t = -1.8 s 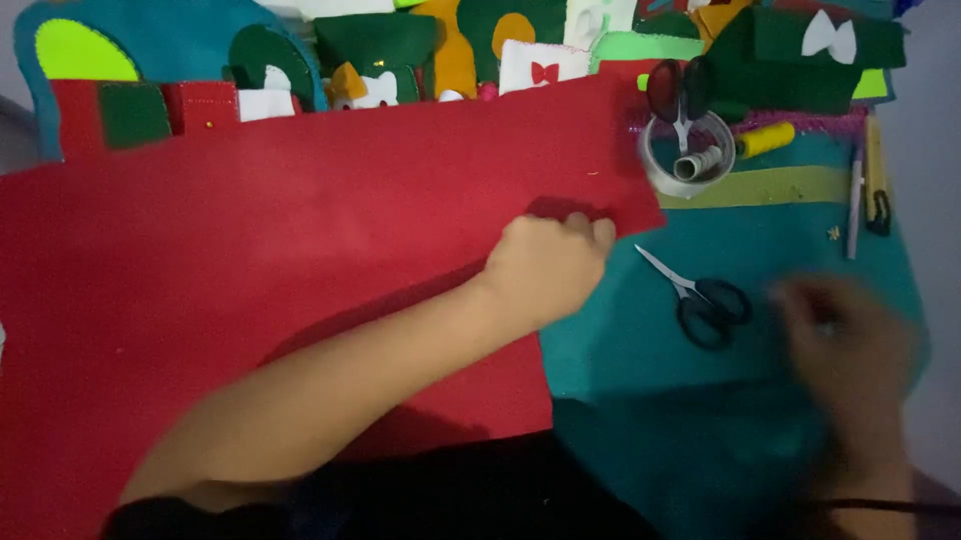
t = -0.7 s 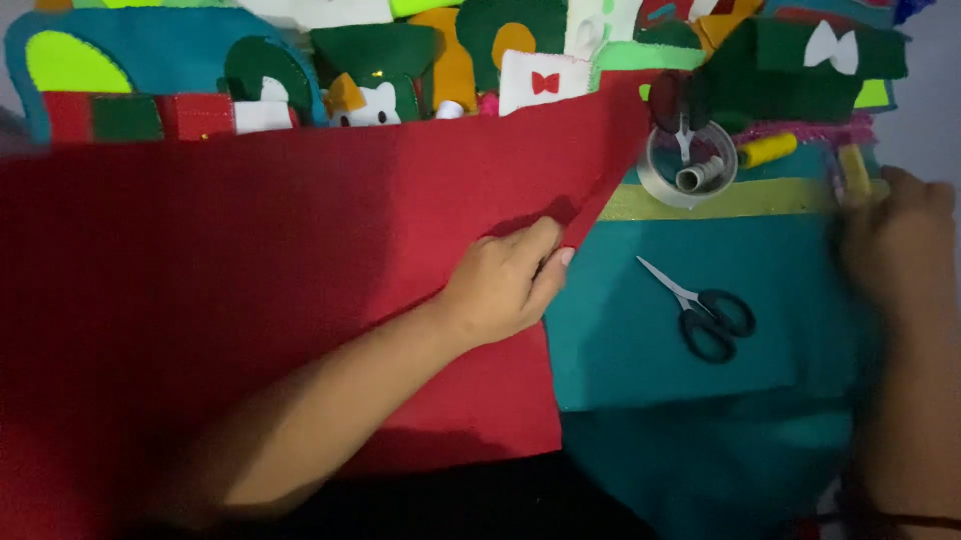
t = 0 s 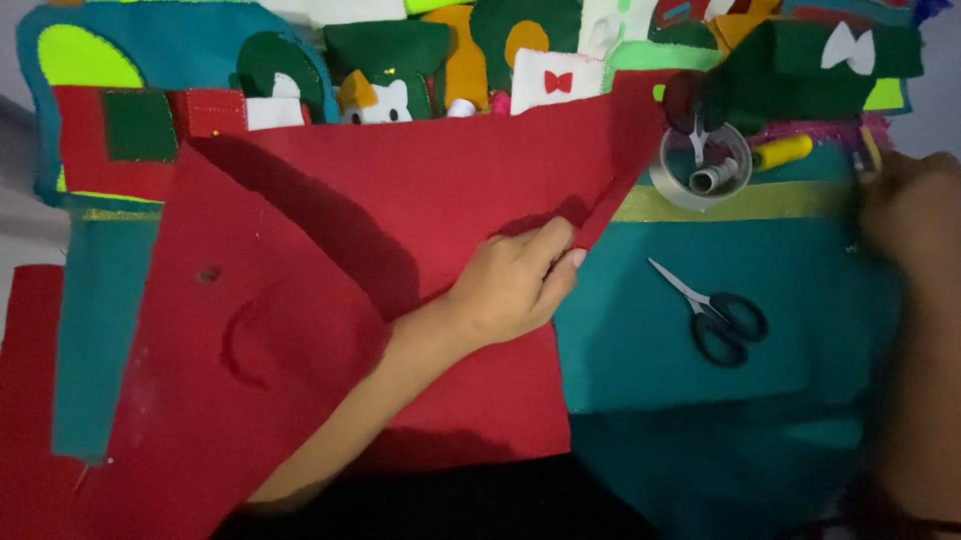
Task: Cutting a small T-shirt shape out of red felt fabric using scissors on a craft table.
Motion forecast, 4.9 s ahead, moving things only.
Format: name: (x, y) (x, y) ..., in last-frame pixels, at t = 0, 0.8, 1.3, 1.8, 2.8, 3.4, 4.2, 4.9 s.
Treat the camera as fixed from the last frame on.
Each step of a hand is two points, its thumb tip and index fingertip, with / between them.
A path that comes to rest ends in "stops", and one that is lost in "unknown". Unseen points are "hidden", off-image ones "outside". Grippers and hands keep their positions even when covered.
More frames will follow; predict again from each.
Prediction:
lilac pen and yellow craft knife bunch: (868, 153) (874, 157) (888, 182) (888, 182) (888, 182) (888, 182) (874, 158) (897, 208)
left hand: (578, 256)/(558, 262) (579, 257)/(559, 264) (580, 255)/(561, 266) (581, 260)/(562, 269) (576, 258)/(556, 267) (578, 260)/(562, 267) (577, 261)/(560, 267) (524, 249)/(506, 265)
right hand: (868, 179)/(878, 165) (878, 172)/(882, 188) (826, 211)/(834, 220) (934, 226)/(937, 244) (927, 206)/(927, 165) (823, 225)/(828, 207) (833, 204)/(863, 189) (827, 202)/(837, 208)

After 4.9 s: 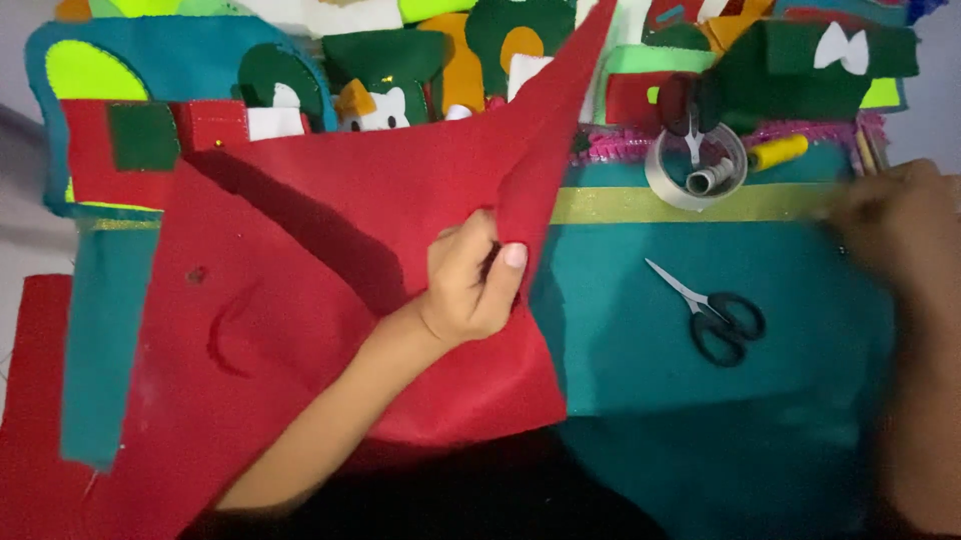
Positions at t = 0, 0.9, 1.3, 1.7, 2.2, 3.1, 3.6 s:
large red felt sheet: (308, 293) (313, 309) (302, 313) (306, 307) (320, 284) (316, 285) (300, 295)
black-handled scissors: (709, 310) (717, 340) stops
left hand: (519, 248)/(502, 265) (21, 240)/(103, 176) (53, 489)/(193, 405) (525, 453)/(544, 381) (626, 329)/(630, 278) (619, 328)/(614, 297) (612, 300)/(609, 279)
right hand: (823, 200)/(833, 206) (724, 374)/(737, 342) (637, 237)/(643, 218) (620, 186)/(625, 191) (835, 369)/(821, 363) (765, 396)/(769, 408) unknown

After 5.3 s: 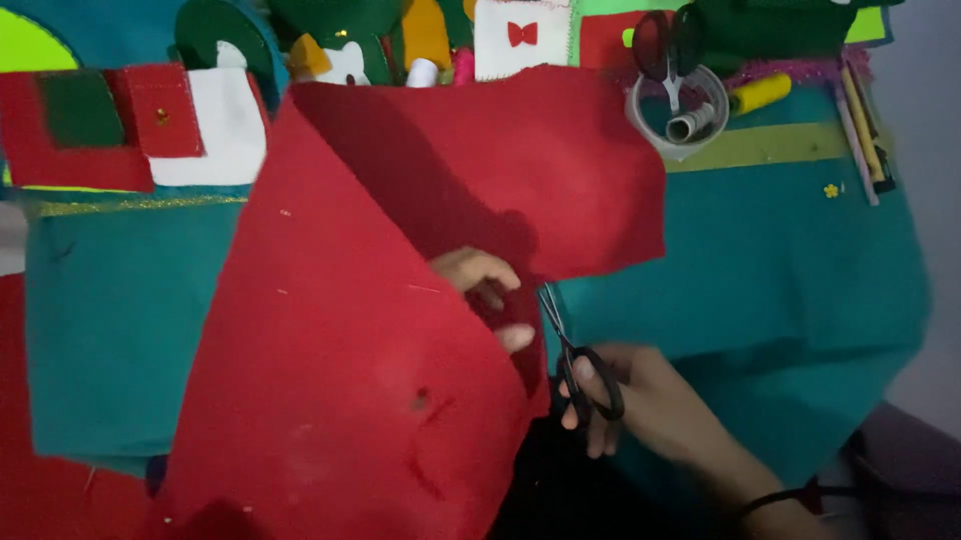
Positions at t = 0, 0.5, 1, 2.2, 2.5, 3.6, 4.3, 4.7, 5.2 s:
large red felt sheet: (375, 278) hidden hidden (296, 280) (296, 276) (286, 286) stops
black-handled scissors: (572, 355) (570, 345) (576, 342) (551, 328) (546, 325) (542, 329) (543, 329) (546, 324) (536, 285)
right hand: (569, 355)/(563, 392) (568, 344)/(560, 379) (576, 341)/(564, 378) (537, 336)/(540, 363) (524, 341)/(534, 360) (527, 354)/(541, 366) (527, 355)/(542, 366) (544, 335)/(538, 366) (525, 295)/(528, 328)

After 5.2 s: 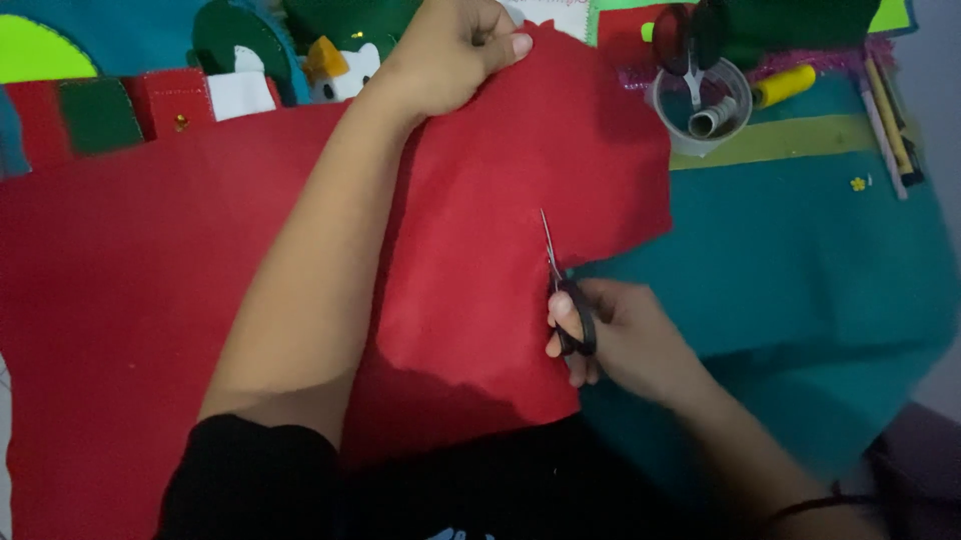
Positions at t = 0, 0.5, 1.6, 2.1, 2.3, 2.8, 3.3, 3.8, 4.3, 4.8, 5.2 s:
large red felt sheet: (300, 285) (299, 285) (298, 287) (293, 286) (292, 286) (294, 285) (290, 287) (289, 291) (284, 290) (382, 281) (378, 280)
black-handled scissors: (562, 285) (561, 291) (563, 290) (554, 256) (548, 249) (550, 246) (547, 248) (551, 251) (537, 204) stops
right hand: (548, 295)/(550, 328) (542, 316)/(558, 334) (551, 307)/(548, 332) (540, 267)/(542, 304) (531, 263)/(540, 295) (531, 257)/(537, 290) (531, 271)/(545, 296) (539, 260)/(540, 305) (521, 204)/(528, 252) (519, 220)/(530, 253) (519, 221)/(532, 257)

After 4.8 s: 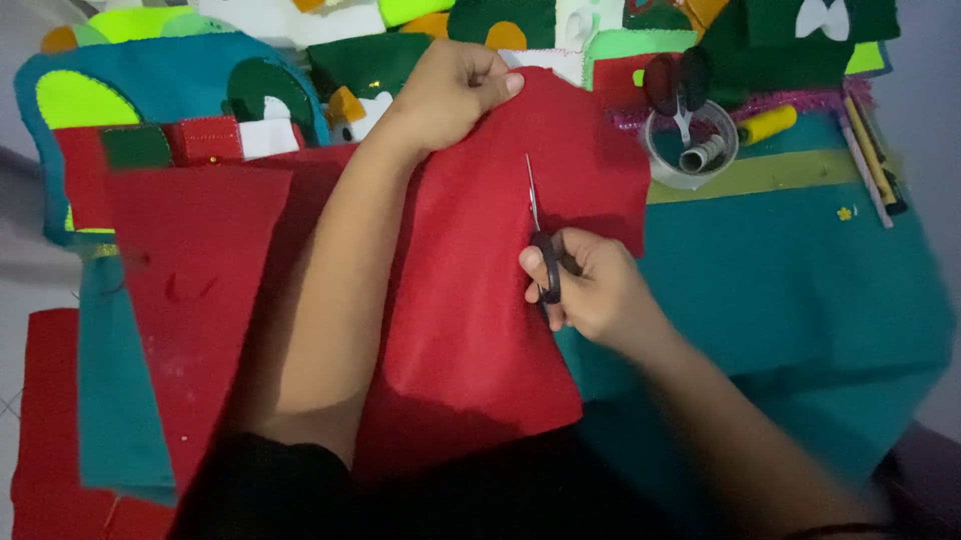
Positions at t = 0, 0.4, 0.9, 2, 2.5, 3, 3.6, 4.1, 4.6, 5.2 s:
black-handled scissors: (541, 234) (525, 234) (542, 223) (533, 192) (532, 183) (508, 151) (501, 153) (487, 145) (491, 145) (476, 141)
left hand: (522, 76)/(503, 107) (519, 72)/(505, 105) (523, 71)/(497, 102) (508, 58)/(501, 91) (509, 54)/(507, 86) (492, 64)/(478, 80) (500, 94)/(508, 99) (508, 92)/(516, 107) stops
right hand: (522, 251)/(532, 281) (522, 252)/(534, 284) (527, 221)/(521, 268) (509, 200)/(523, 237) (518, 181)/(513, 226) (506, 152)/(511, 195) (504, 163)/(521, 199) (512, 130)/(524, 182) (506, 142)/(523, 179) (510, 123)/(517, 172)

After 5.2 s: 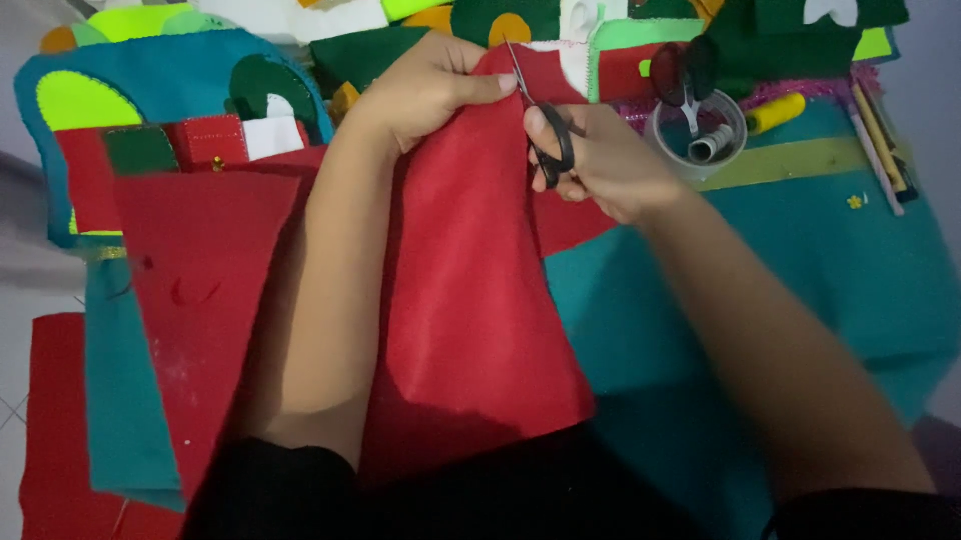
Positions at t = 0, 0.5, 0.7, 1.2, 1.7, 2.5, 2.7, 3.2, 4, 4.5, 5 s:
large red felt sheet: (393, 300) (392, 301) (391, 300) (374, 312) (311, 336) stops
small red felt rectangle: hidden (577, 159) (577, 159) (577, 159) (575, 159) (683, 242) (636, 267) (604, 217) (582, 249) (574, 292) (572, 261)
black-handled scissors: (536, 114) (538, 118) (620, 146) (825, 245) (810, 293) stops
lilac pen and yellow craft knife bunch: (884, 144) (884, 144) (884, 144) (884, 144) (884, 144) (884, 144) (884, 144) (884, 144) (884, 144) (884, 144) (864, 110)
left hand: (516, 76)/(530, 94) (514, 78)/(527, 93) (513, 88)/(524, 92) (471, 67)/(447, 1) (189, 455)/(322, 381) (494, 218)/(570, 147) (537, 263)/(540, 170) (521, 263)/(515, 192) (517, 282)/(525, 224) (535, 333)/(559, 261) (518, 306)/(536, 229)
right hand: (522, 113)/(528, 164) (521, 137)/(541, 160) (593, 173)/(613, 178) (818, 241)/(843, 251) (611, 205)/(635, 203) (769, 147)/(786, 129) (693, 195)/(700, 147) (680, 213)/(697, 155) (711, 182)/(715, 155) (567, 245)/(546, 234) (892, 131)/(918, 119)

